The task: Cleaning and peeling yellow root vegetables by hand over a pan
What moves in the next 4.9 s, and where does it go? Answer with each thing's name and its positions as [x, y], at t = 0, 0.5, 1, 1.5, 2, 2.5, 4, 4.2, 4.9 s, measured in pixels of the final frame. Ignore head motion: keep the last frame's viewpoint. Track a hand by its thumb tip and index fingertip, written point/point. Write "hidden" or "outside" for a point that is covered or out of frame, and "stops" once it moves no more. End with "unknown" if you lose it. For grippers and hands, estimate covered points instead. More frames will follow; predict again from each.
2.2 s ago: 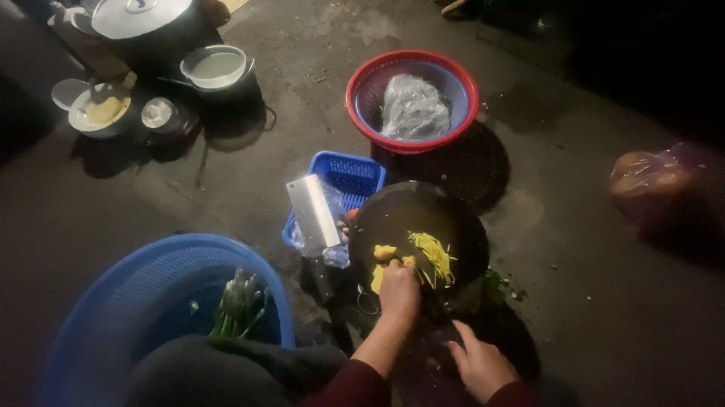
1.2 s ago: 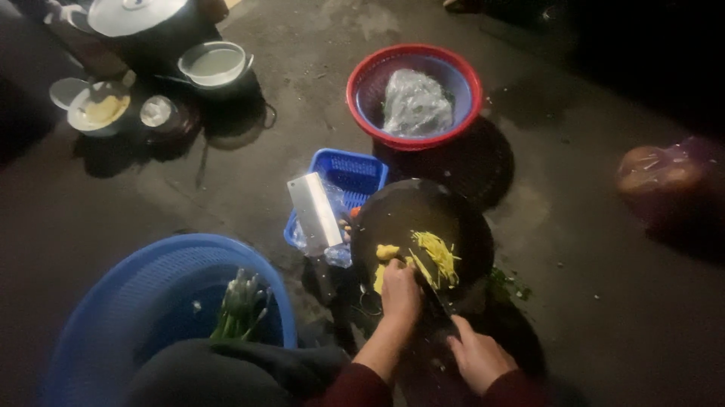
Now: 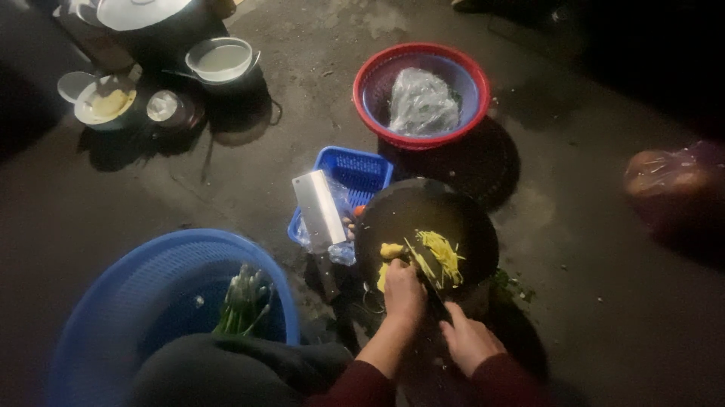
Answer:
dark kitchen knife: [428, 285] [429, 286] [430, 286] [428, 287] [429, 278] [437, 288] [435, 291] [435, 296] [436, 298]
left hand: [415, 282]/[417, 273] [415, 277]/[418, 269] [412, 279]/[416, 275] [413, 279]/[415, 269] [419, 276]/[420, 272] [415, 267]/[409, 273] stops
right hand: [447, 329]/[450, 307] [448, 330]/[451, 309] [448, 328]/[450, 306] [447, 329]/[449, 308] [442, 314]/[447, 296] [461, 337]/[460, 316] [466, 337]/[464, 331] [467, 346]/[467, 332] [469, 346]/[469, 334]

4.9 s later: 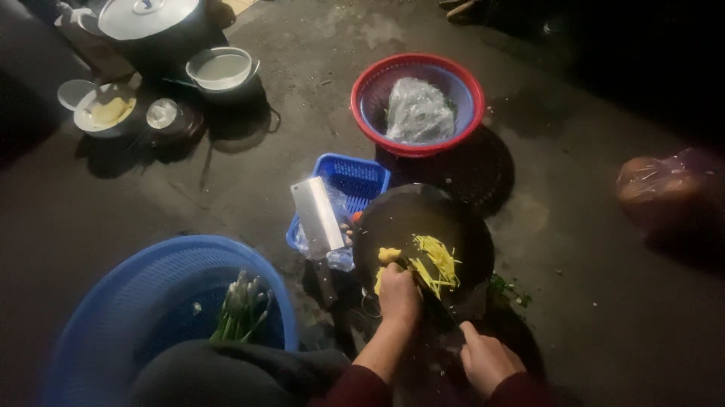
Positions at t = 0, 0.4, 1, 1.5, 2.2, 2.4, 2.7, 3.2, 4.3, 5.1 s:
dark kitchen knife: [434, 302] [432, 298] [435, 303] [448, 304] [443, 301] [437, 302] [449, 305] stops
stack of yellow ginger slices: [378, 282] [378, 282] [378, 282] [378, 282] [378, 282] [382, 280] [387, 278] [404, 277] [409, 274] [415, 281]
left hand: [410, 272]/[408, 278] [409, 280]/[410, 278] [412, 279]/[409, 278] [411, 278]/[407, 280] [406, 277]/[406, 279] [408, 274]/[408, 268] [374, 278]/[368, 269] [404, 287]/[396, 279] [404, 285]/[393, 254] [410, 293]/[402, 284]

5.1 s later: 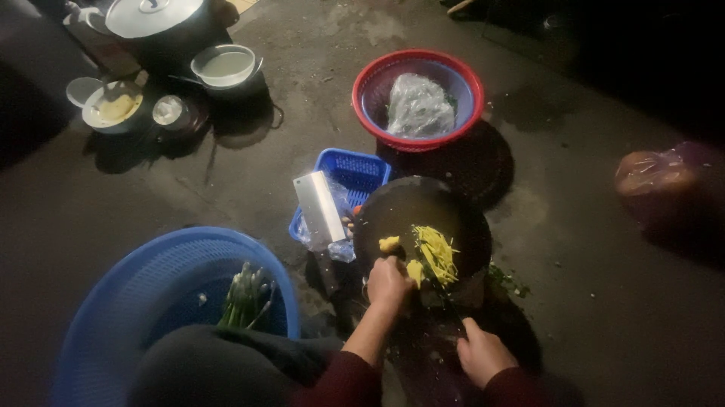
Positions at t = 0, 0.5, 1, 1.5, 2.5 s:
left hand: [410, 283]/[402, 275] [409, 280]/[404, 272] [408, 276]/[406, 264] [407, 274]/[404, 259] [407, 273]/[409, 264]

